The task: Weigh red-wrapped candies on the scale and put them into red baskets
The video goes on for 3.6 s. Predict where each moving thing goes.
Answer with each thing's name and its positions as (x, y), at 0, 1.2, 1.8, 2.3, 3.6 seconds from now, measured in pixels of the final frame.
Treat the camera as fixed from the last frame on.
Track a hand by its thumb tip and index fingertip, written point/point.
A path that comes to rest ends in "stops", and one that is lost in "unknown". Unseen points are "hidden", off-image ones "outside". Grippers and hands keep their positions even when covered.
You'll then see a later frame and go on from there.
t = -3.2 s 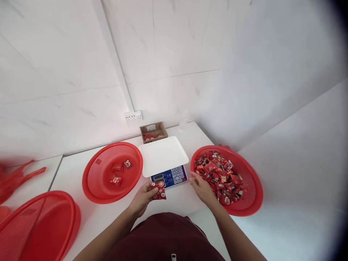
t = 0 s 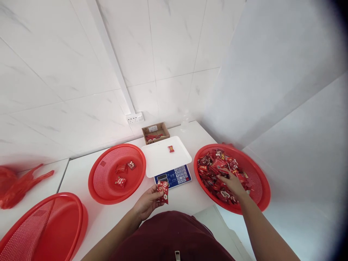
red patterned pouch: (163, 192) (162, 195) (160, 196) (155, 198) (140, 187)
handful of red-wrapped candies: hidden (208, 177) (188, 161) (180, 160) (175, 158)
left hand: (165, 192)/(164, 186) (164, 195)/(163, 190) (162, 194)/(161, 190) (156, 197)/(156, 192) (140, 185)/(139, 186)
right hand: (217, 174)/(218, 169) (206, 179)/(205, 177) (188, 157)/(188, 156) (176, 156)/(178, 152) (181, 155)/(181, 154)

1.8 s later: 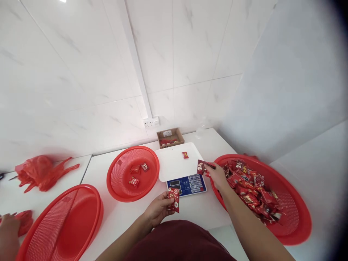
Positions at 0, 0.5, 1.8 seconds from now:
red patterned pouch: (173, 200) (168, 201) (153, 189)
handful of red-wrapped candies: (203, 168) (194, 166) (189, 164)
left hand: (176, 199)/(175, 195) (170, 200)/(169, 196) (153, 187)/(152, 187)
right hand: (204, 164)/(204, 163) (191, 162)/(193, 159) (196, 161)/(196, 160)

